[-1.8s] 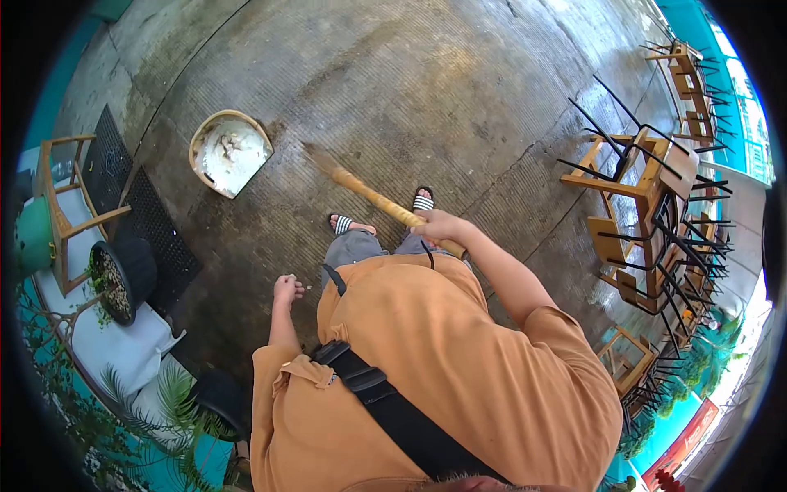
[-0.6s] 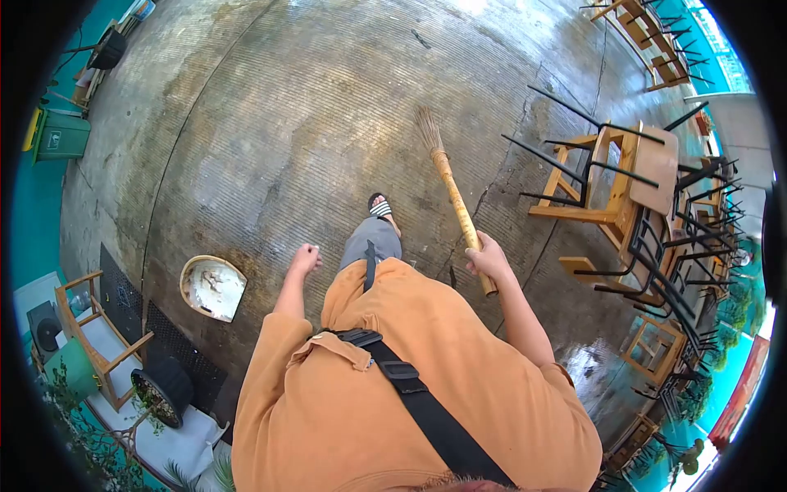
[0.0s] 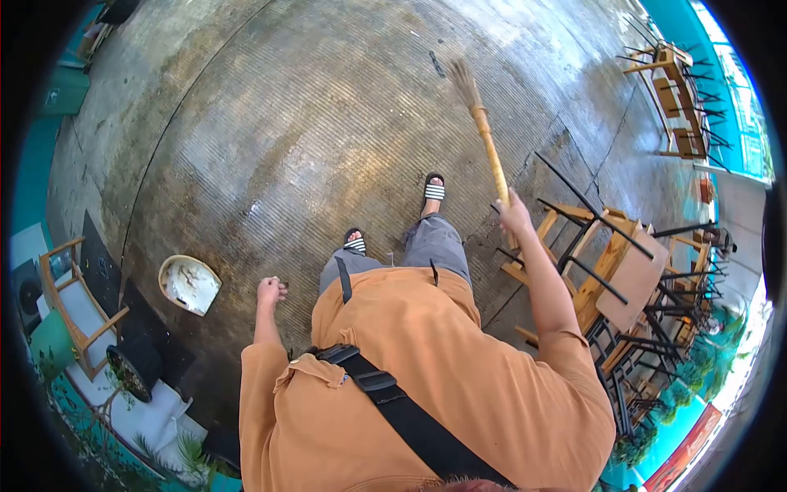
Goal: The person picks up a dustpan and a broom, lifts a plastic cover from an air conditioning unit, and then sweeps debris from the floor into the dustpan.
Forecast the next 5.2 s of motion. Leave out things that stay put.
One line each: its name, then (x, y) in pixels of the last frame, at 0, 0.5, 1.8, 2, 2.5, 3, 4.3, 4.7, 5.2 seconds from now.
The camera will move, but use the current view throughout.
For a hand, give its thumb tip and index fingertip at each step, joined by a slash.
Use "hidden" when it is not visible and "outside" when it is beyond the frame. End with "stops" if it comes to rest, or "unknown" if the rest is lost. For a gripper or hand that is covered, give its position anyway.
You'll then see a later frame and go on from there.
stick broom with bamboo handle: (487, 140) (489, 86) (495, 62) (497, 21) (500, 47) (483, 74) (517, 76) (468, 163) (472, 172)
left hand: (278, 277)/(280, 280) (370, 265)/(371, 270) (407, 276)/(409, 278) (431, 239)/(433, 243) (450, 205)/(451, 211) (444, 250)/(445, 253) (435, 257)/(437, 260) (433, 280)/(435, 280) (441, 290)/(445, 291)
right hand: (501, 202)/(512, 188) (529, 120)/(527, 109) (532, 87)/(526, 77) (518, 41)/(516, 39) (545, 66)/(536, 60) (526, 82)/(517, 77) (559, 102)/(550, 87) (527, 165)/(515, 153) (529, 167)/(518, 156)

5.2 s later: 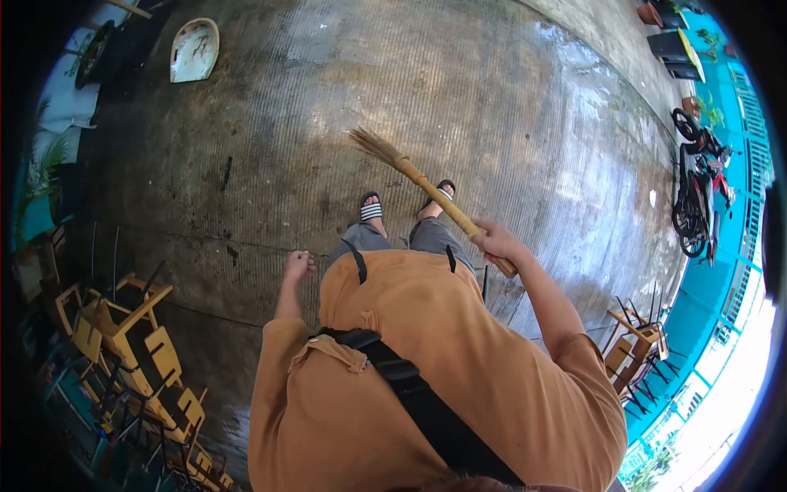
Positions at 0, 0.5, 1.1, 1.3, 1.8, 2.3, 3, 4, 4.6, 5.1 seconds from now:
stick broom with bamboo handle: (430, 191) (535, 228) (574, 313) (574, 329) (595, 318) (628, 307) (655, 307) (685, 255) (681, 248) (690, 252)
white, yellow and blue plastic wrapper: (653, 197) (653, 197) (653, 197) (653, 197) (653, 197) (653, 197) (653, 197) (653, 197) (682, 228) (596, 199)
left hand: (307, 251)/(309, 256) (358, 195)/(356, 200) (534, 171)/(528, 170) (563, 184)/(556, 181) (623, 198)/(619, 194) (637, 205)/(635, 202) (658, 238)/(655, 236) (658, 262)/(656, 264) (661, 287)/(660, 289) (657, 302)/(655, 303)
right hand: (473, 238)/(475, 225) (527, 265)/(527, 268) (561, 315)/(556, 318) (564, 330)/(558, 332) (592, 315)/(584, 317) (626, 307)/(619, 311) (653, 308)/(648, 311) (682, 264)/(682, 263) (683, 264)/(682, 258) (687, 259)/(686, 258)

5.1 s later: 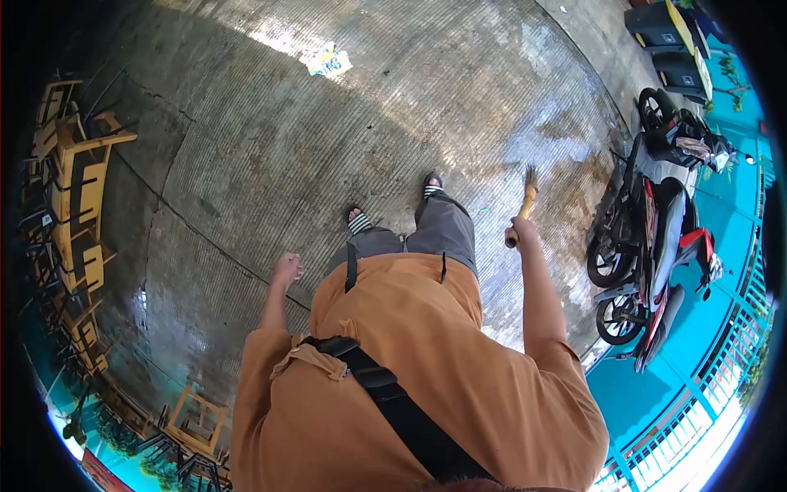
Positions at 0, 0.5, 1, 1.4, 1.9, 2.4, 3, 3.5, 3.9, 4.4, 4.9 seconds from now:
stick broom with bamboo handle: (528, 203) (467, 117) (460, 136) (528, 211) (571, 271) (599, 234) (588, 256) (552, 293) (488, 342) (488, 316) (500, 290)
left hand: (297, 254)/(299, 258) (379, 259)/(380, 262) (436, 297)/(437, 297) (491, 311)/(491, 309) (557, 314)/(558, 311) (595, 284)/(595, 283) (592, 289)/(592, 287) (572, 317)/(573, 313) (586, 316)/(587, 312) (582, 307)/(584, 303) (582, 307)/(585, 303)
right hand: (508, 219)/(509, 221) (502, 166)/(497, 147) (491, 163)/(487, 160) (566, 221)/(568, 215) (603, 259)/(605, 253) (618, 222)/(603, 215) (610, 236)/(595, 230) (587, 271)/(573, 268) (508, 324)/(495, 325) (514, 302)/(499, 299) (526, 264)/(510, 266)

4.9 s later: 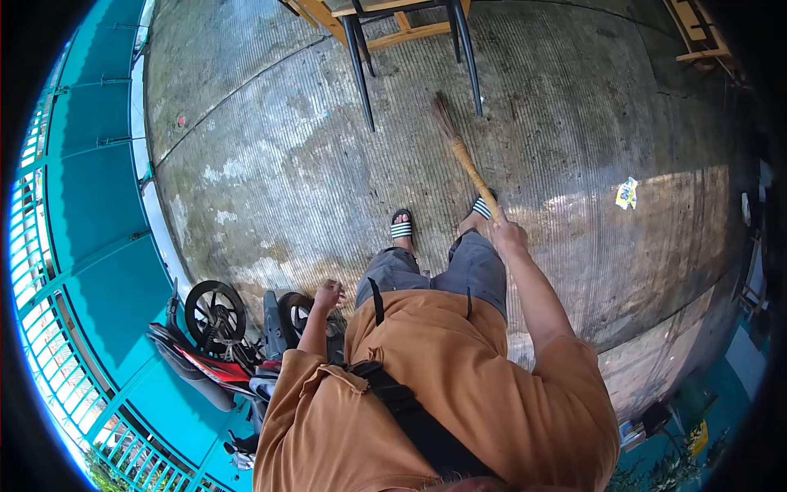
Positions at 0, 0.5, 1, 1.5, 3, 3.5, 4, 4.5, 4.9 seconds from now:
stick broom with bamboo handle: (476, 178) (523, 186) (579, 203) (512, 207) (584, 300) (675, 194) (720, 157) (708, 130) (729, 124)
white, yellow and blue plastic wrapper: (626, 193) (626, 193) (626, 193) (626, 193) (626, 193) (626, 193) (738, 161) (671, 162) (671, 162)
left hand: (340, 281)/(340, 286) (382, 252)/(380, 255) (357, 260)/(353, 263) (369, 247)/(367, 252) (594, 69)/(588, 70) (616, 47)/(610, 47) (661, 43)/(657, 43) (656, 37)/(651, 37) (657, 35)/(653, 35)
right hand: (498, 226)/(504, 208) (552, 244)/(555, 228) (590, 242)/(594, 230) (540, 264)/(549, 255) (584, 294)/(581, 294) (676, 180)/(674, 180) (717, 149)/(714, 150) (708, 117)/(705, 117) (727, 124)/(723, 126)

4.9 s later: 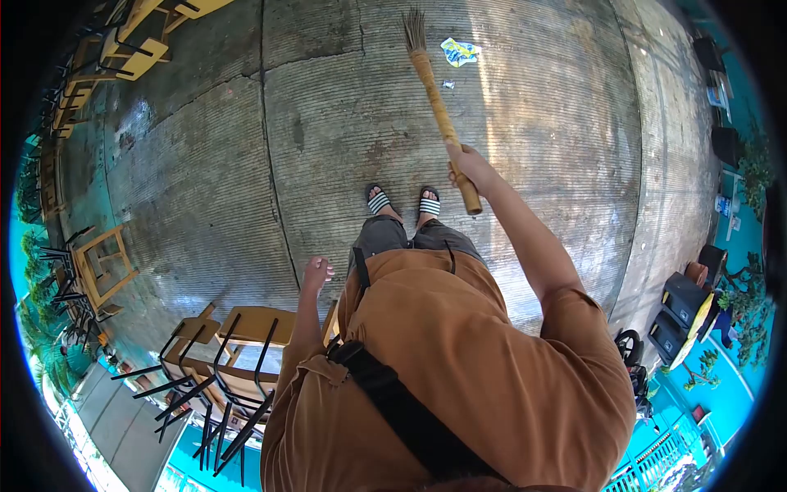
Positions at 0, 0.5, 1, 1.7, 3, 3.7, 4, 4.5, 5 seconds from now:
stick broom with bamboo handle: (440, 113) (448, 167) (543, 45) (549, 17) (433, 70) outside (443, 26) outside (429, 6)
white, yellow and blue plastic wrapper: (460, 52) (460, 52) (460, 52) outside outside stops
left hand: (325, 259)/(328, 261) (326, 230)/(331, 233) (430, 238)/(430, 244) (443, 233)/(444, 237) (401, 247)/(406, 249) (424, 226)/(429, 231) (395, 185)/(399, 190) (399, 195)/(404, 200) (393, 145)/(398, 151)
right hand: (447, 149)/(449, 153) (511, 190)/(504, 177) (578, 77)/(573, 68) (585, 48)/(581, 40) (474, 82)/(465, 70) (457, 10)/(454, 8) (481, 27)/(474, 26) (509, 6)/(506, 1) (456, 6)/(452, 9)

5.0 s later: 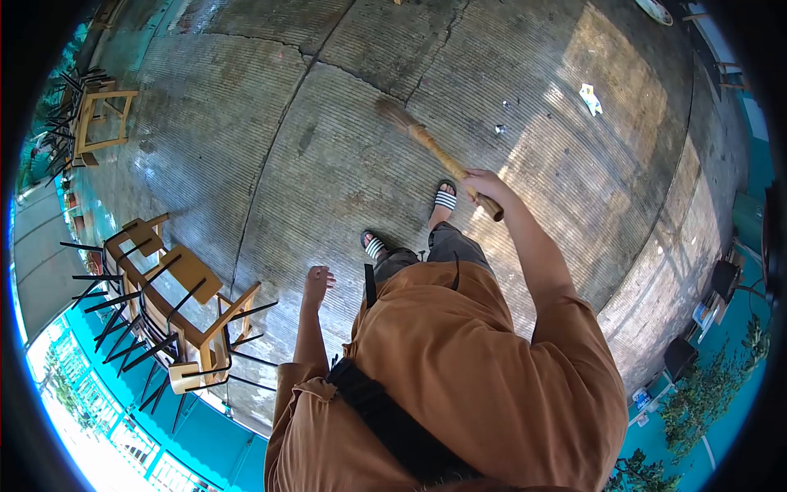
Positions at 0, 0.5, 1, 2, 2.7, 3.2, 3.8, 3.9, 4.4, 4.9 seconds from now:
stick broom with bamboo handle: (445, 160) (550, 155) (598, 148) (536, 74) (617, 86) (646, 118) (621, 211) (614, 209) (613, 108) (625, 7)
left hand: (325, 269)/(329, 271) (344, 263)/(345, 268) (356, 213)/(356, 217) (388, 108)/(387, 115) (414, 96)/(411, 103) (470, 55)/(467, 60) (483, 48)/(478, 53) (493, 37)/(488, 42) outside outside
right hand: (465, 182)/(466, 174) (570, 190)/(569, 179) (609, 181)/(607, 172) (562, 101)/(558, 100) (633, 108)/(629, 109) (651, 145)/(646, 146) (619, 209)/(617, 210) (614, 204)/(611, 203) (606, 94)/(602, 96) (618, 5)/(615, 7)

